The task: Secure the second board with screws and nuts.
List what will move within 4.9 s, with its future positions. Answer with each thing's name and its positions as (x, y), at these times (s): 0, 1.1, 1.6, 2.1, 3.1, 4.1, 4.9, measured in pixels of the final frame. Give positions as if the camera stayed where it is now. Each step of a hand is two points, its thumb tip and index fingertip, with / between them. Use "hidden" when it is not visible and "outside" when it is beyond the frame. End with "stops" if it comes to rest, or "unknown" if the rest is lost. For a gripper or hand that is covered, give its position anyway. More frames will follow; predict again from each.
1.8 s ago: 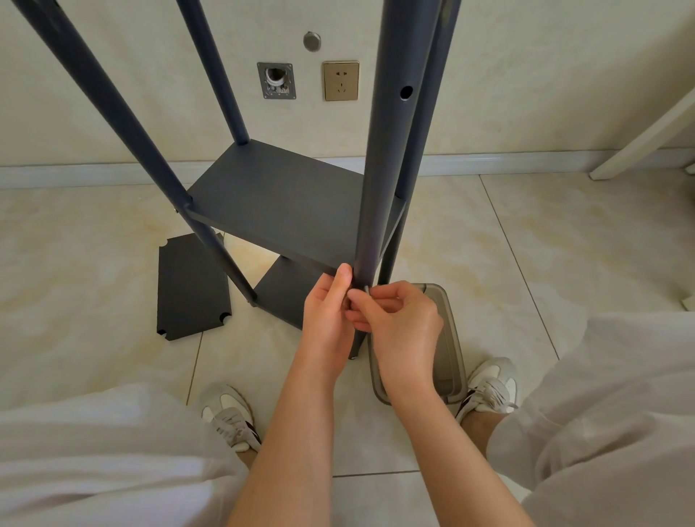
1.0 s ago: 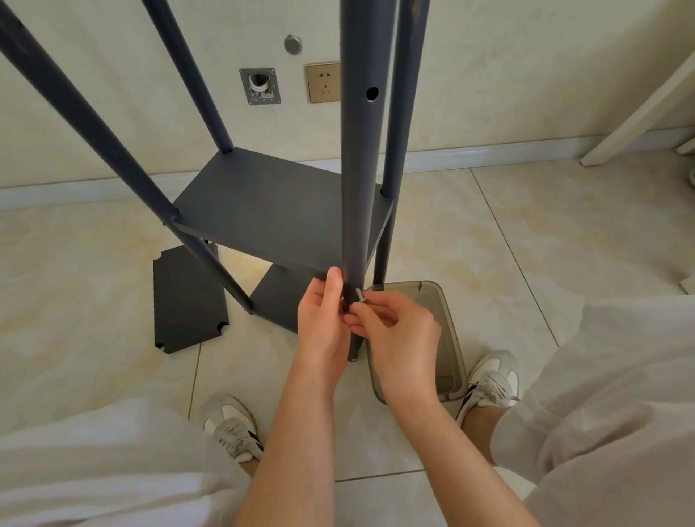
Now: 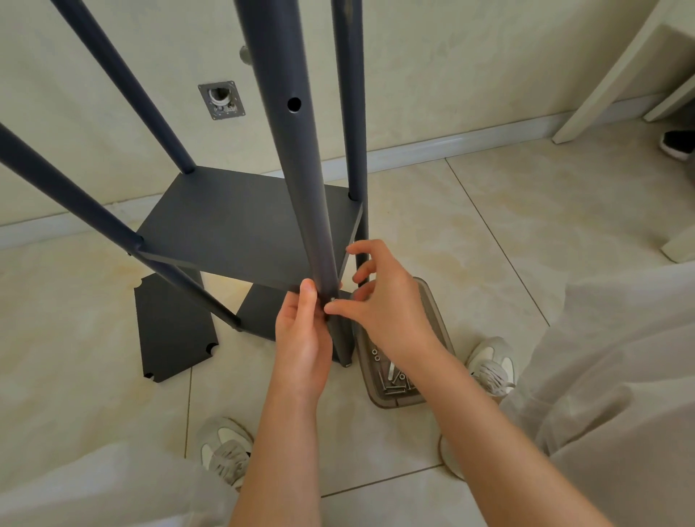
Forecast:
black metal shelf rack: (250, 228) (260, 222) (259, 222) (261, 227) (291, 216) (278, 224) (257, 215)
translucent gray plastic box: (404, 343) (404, 343) (404, 343) (404, 343) (404, 343) (435, 304) (432, 303)
left hand: (308, 281)/(328, 276) (339, 295)/(319, 257) (338, 293)/(320, 258) (334, 295)/(322, 261) (342, 291)/(340, 255) (349, 289)/(336, 247) (341, 275)/(332, 248)
right hand: (321, 302)/(346, 251) (327, 290)/(338, 217) (337, 246)/(330, 267) (376, 288)/(367, 288) (385, 346)/(384, 344) (411, 281)/(410, 279) (330, 255)/(315, 267)

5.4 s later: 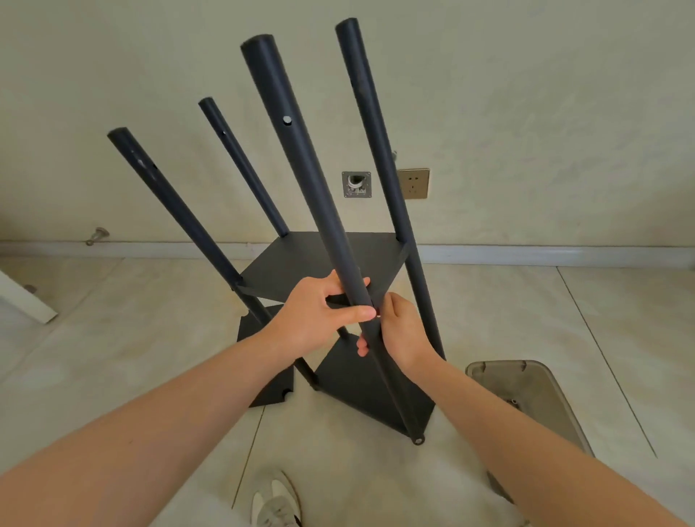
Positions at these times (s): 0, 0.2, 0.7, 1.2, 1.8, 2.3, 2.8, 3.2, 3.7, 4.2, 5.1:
black metal shelf rack: (324, 266) (296, 255) (261, 249) (264, 244) (265, 283) (268, 314) (266, 332) (266, 336) (263, 338) (261, 341) (268, 347)
left hand: (372, 309)/(369, 282) (339, 279)/(339, 263) (297, 254)/(292, 246) (274, 250)/(272, 259) (256, 292)/(264, 293) (265, 330)/(269, 321) (266, 353)/(261, 388) (269, 367)/(258, 356) (262, 386)/(264, 365) (261, 370)/(261, 362) (282, 300)/(254, 324)
right hand: (370, 304)/(367, 307) (357, 280)/(350, 301) (326, 278)/(326, 295) (325, 258)/(323, 278) (311, 266)/(318, 282) (310, 296)/(319, 300) (308, 316)/(317, 319) (312, 343)/(318, 337) (268, 290)/(281, 295) (262, 287)/(276, 290) (266, 283)/(277, 290)

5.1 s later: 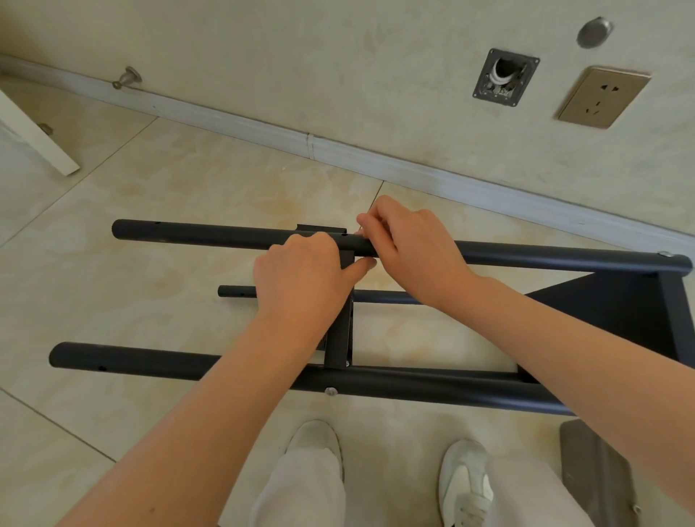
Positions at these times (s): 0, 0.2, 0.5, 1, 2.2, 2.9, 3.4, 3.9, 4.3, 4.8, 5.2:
black metal shelf rack: (341, 315) (342, 310) (342, 312) (343, 314) (339, 334) (338, 337) (338, 341) (337, 340) (337, 340) (339, 338) (339, 335)
small metal nut: hidden hidden hidden (429, 346) hidden hidden (346, 399) (347, 398) (348, 397) (349, 395) hidden
left hand: (376, 248)/(326, 273) (371, 316)/(333, 273) (352, 411)/(335, 278) (347, 395)/(352, 313) (343, 426)/(351, 340) (345, 424)/(346, 341) (342, 431)/(345, 346) (342, 429)/(347, 347) (344, 430)/(346, 349) (345, 427)/(349, 345) (346, 427)/(349, 344)
right hand: (360, 215)/(371, 230) (360, 216)/(372, 231) (359, 220)/(372, 235) (378, 347)/(383, 361) (339, 374)/(331, 371) (331, 379)/(326, 385) (334, 388)/(337, 396) (331, 389)/(327, 397) (332, 390)/(332, 399) (337, 388)/(335, 396) (337, 385)/(331, 394)

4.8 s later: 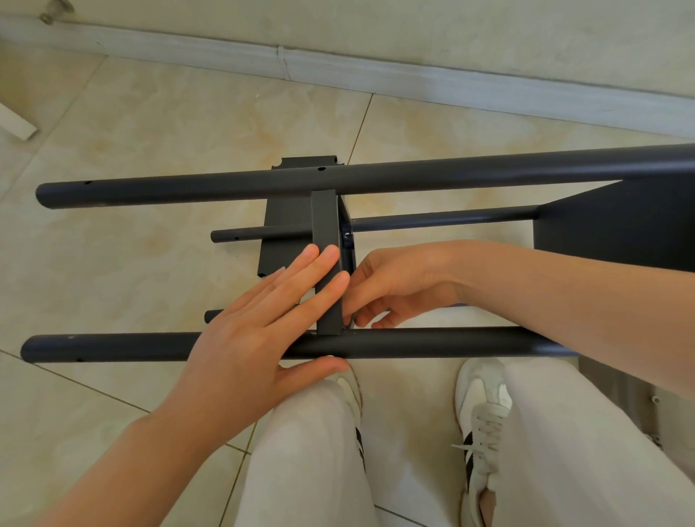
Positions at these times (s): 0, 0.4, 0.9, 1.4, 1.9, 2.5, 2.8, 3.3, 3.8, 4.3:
black metal shelf rack: (328, 264) (328, 260) (328, 259) (328, 260) (328, 256) (328, 252) (328, 252) (328, 248) (329, 237) (329, 244)
small metal nut: (351, 324) hidden hidden hidden hidden (351, 312) (352, 308) (354, 303) hidden hidden
left hand: (346, 355)/(341, 270) (347, 354)/(342, 269) (346, 352)/(340, 267) (346, 351)/(342, 267) (346, 345)/(341, 262) (343, 343)/(340, 259) (344, 342)/(339, 259) (343, 338)/(340, 255) (346, 324)/(341, 245) (316, 324)/(313, 286)
right hand: (336, 318)/(335, 327) (336, 315)/(331, 325) (338, 313)/(337, 323) (338, 314)/(338, 323) (334, 312)/(341, 319) (335, 306)/(331, 316) (332, 306)/(330, 318) (331, 304)/(324, 313) (349, 285)/(341, 301) (389, 304)/(346, 289)

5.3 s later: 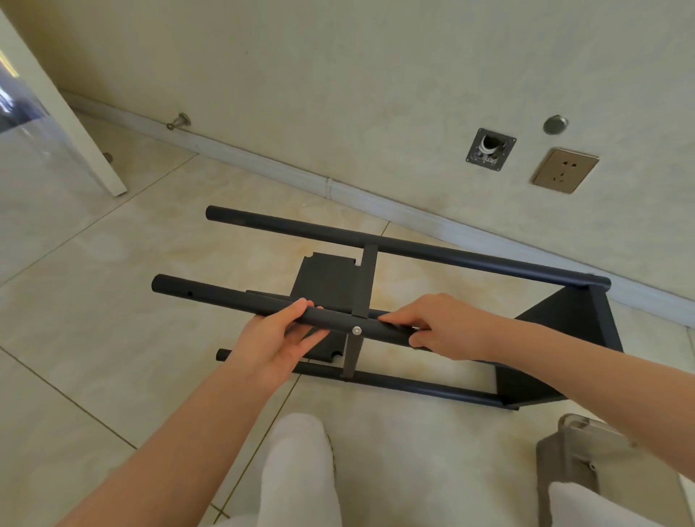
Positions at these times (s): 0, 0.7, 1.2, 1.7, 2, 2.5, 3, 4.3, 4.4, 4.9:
black metal shelf rack: (361, 304) (364, 262) (450, 220) (573, 277) (594, 284) (603, 290) (591, 307) (558, 305) stops
silver screw: (356, 330) (376, 257) (466, 260) (484, 337) (481, 340) (476, 339) hidden (444, 349) stops
left hand: (307, 309)/(303, 303) (326, 216)/(317, 209) (476, 155)/(458, 121) (561, 253)/(574, 215) (527, 259)/(541, 216) (496, 271)/(500, 220) (467, 297)/(450, 263) (539, 374)/(538, 380) (543, 376)/(549, 381) (539, 376)/(579, 400)
right hand: (412, 332)/(376, 329) (424, 277)/(397, 253) (558, 226)/(547, 200) outside outside outside (674, 365)/outside (654, 383)/(664, 339) (653, 379)/(669, 342) (647, 373)/(625, 339)

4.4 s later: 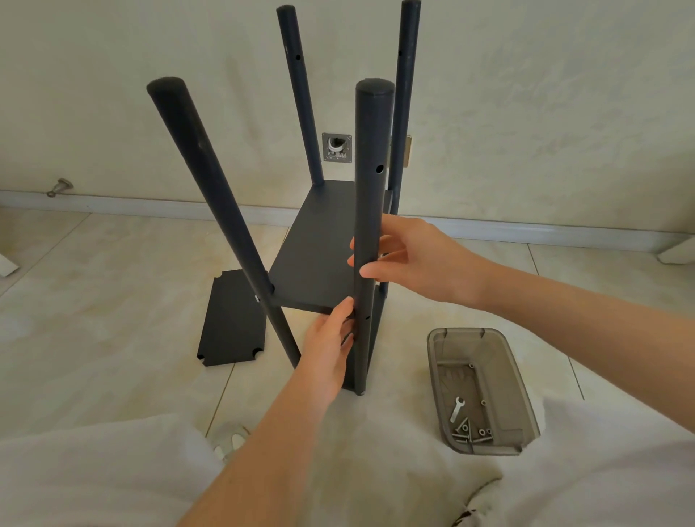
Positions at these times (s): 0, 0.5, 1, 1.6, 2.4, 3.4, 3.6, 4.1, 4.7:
translucent gray plastic box: (480, 391) (480, 391) (480, 391) (480, 391) (417, 392) stops
left hand: (355, 300)/(361, 301) (352, 300)/(368, 305) (347, 307)/(355, 317) (346, 307)/(360, 308) (342, 309)/(355, 312) (347, 310)/(362, 312) stops
right hand: (358, 269)/(352, 244) (360, 268)/(354, 253) (433, 346)/(440, 353) (403, 399)/(417, 404) (410, 423)/(403, 420) (401, 403)/(402, 389) (404, 365)/(411, 366) (374, 345)/(374, 336) (380, 341)/(378, 335)

